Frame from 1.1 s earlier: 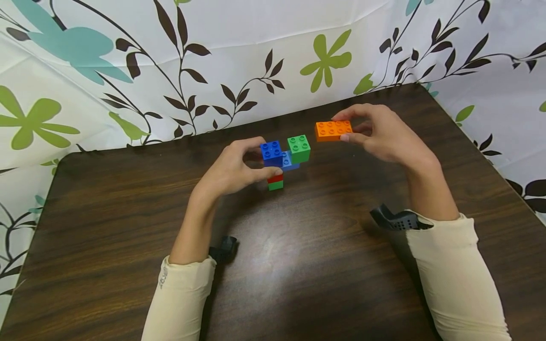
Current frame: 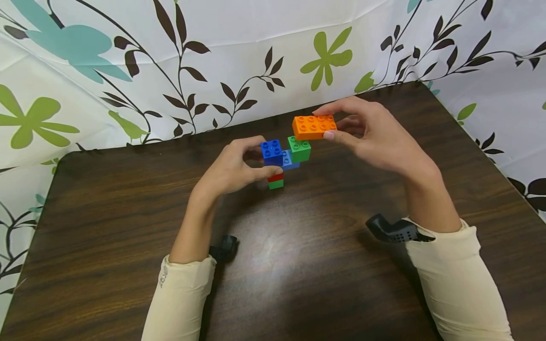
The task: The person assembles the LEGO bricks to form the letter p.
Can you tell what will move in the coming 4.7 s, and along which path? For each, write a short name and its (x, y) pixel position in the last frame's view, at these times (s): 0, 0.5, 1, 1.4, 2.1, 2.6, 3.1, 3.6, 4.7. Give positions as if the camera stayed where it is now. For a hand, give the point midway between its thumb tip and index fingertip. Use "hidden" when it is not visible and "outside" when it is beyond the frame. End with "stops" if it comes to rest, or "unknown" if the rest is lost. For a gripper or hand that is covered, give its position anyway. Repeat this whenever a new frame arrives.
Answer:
long orange LEGO brick: (314, 127) (293, 133) (284, 137) (282, 140) (280, 143) (280, 144) (281, 143) (275, 140) (268, 125)
left hand: (274, 165) (275, 164) (277, 158) (277, 159) (277, 159) (277, 161) (277, 161) (269, 159) (257, 152)
right hand: (321, 124) (300, 131) (289, 135) (285, 138) (282, 140) (283, 142) (286, 147) (291, 140) (297, 141)

